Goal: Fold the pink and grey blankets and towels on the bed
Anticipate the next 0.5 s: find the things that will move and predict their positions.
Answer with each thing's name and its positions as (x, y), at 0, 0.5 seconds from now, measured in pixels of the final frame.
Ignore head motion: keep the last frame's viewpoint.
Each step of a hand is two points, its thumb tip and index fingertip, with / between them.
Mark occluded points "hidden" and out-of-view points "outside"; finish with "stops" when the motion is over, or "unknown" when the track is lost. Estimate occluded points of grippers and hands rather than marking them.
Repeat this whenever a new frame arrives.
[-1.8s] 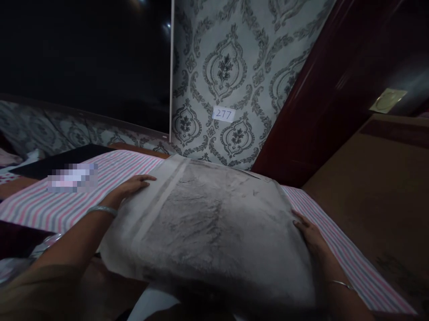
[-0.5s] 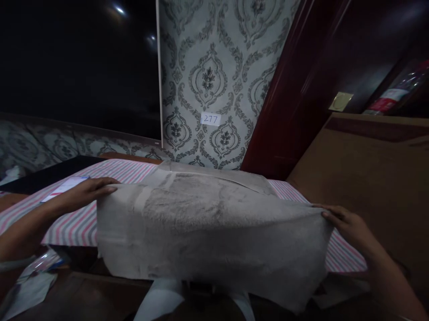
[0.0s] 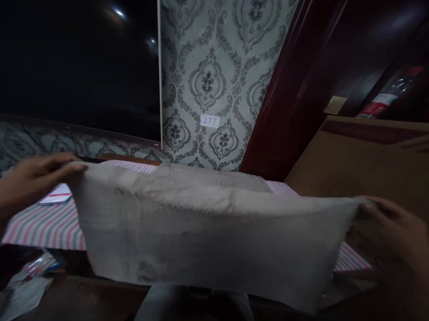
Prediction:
light grey towel: (211, 234) (212, 200)
right hand: (361, 204)/(355, 201) (335, 156)/(332, 154)

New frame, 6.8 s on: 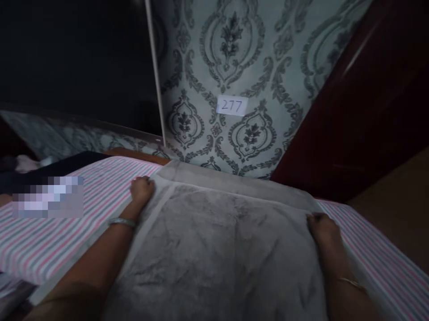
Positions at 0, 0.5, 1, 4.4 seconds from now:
light grey towel: (225, 250) (224, 246) (226, 243) (208, 237)
left hand: (152, 181)/(149, 180) (152, 181)/(150, 180) (152, 183)/(152, 183) (160, 169)/(155, 171)
right hand: (308, 214)/(313, 215) (309, 213)/(314, 212) (308, 213)/(311, 213) (304, 205)/(306, 204)

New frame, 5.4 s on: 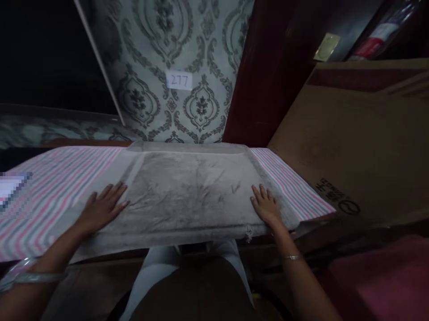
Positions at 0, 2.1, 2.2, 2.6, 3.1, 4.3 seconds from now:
light grey towel: (188, 192) (189, 193) (187, 194) (203, 177) (204, 187) (212, 188)
left hand: (122, 202)/(124, 187) (68, 208)/(71, 207) (82, 184)/(86, 185) (225, 187)/(224, 191) (185, 172)/(186, 168) (171, 179)/(171, 177)
right hand: (252, 198)/(252, 187) (253, 196)/(254, 188) (253, 191)/(255, 183) (243, 171)/(230, 173) (227, 176)/(229, 167) (244, 163)/(241, 152)

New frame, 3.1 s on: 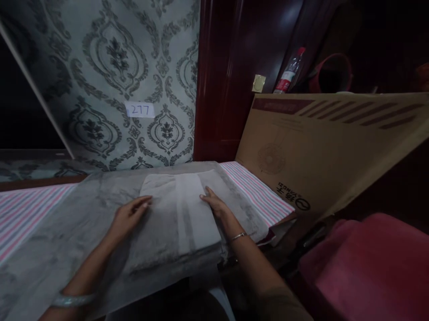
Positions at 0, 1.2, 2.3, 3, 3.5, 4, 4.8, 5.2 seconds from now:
light grey towel: (176, 216) (188, 214) (195, 206) (201, 208) (199, 213) (196, 212) stops
left hand: (150, 205)/(153, 199) (138, 215)/(139, 211) (141, 211)/(142, 209) (194, 208)/(193, 195) (186, 190)/(186, 183) (181, 182)/(179, 176) (190, 187)/(187, 179) (191, 197)/(187, 187)
right hand: (199, 199)/(202, 188) (216, 182)/(212, 172) (243, 207)/(242, 197) (201, 208)/(202, 193) (200, 212)/(201, 197) (200, 209)/(201, 197) (203, 179)/(204, 173) (203, 180)/(205, 174)

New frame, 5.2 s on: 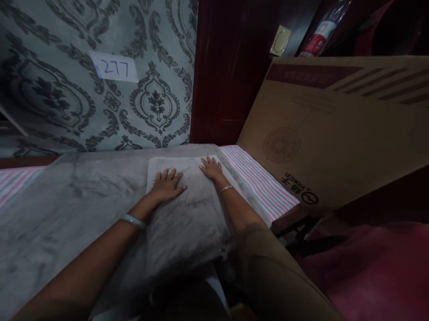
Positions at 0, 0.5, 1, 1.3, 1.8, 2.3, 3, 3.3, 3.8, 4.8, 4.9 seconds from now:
light grey towel: (188, 203) (194, 200) (195, 201) (196, 202) (192, 199) (193, 200) (194, 203) (194, 207) (193, 210) (194, 206) (195, 204)
left hand: (185, 187)/(181, 174) (183, 234)/(186, 213) (176, 266)/(181, 240) (163, 263)/(171, 243) (156, 266)/(171, 245) (157, 265)/(171, 246) (145, 266)/(153, 251) (146, 255)/(148, 232) (140, 258)/(146, 234) unknown
right hand: (200, 166)/(202, 159) (202, 214)/(205, 196) (204, 213)/(206, 196) unknown

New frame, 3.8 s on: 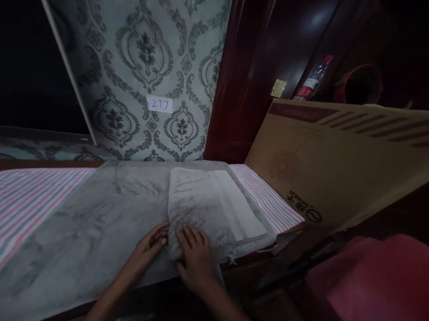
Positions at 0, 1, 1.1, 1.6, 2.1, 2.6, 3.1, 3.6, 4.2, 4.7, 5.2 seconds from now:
light grey towel: (208, 210) (209, 206) (208, 206) (174, 208) (176, 214) (177, 215) (177, 216) (175, 218) (172, 218) (178, 219) (179, 219)
right hand: (179, 263)/(175, 233) (198, 248)/(183, 224) (195, 246)/(180, 221) (132, 261)/(126, 247) (190, 175)/(190, 166) (189, 184)/(190, 177) (189, 184)/(190, 177) (189, 184)/(191, 177) (189, 185)/(191, 178) (179, 188)/(180, 180) (179, 189)/(181, 181)

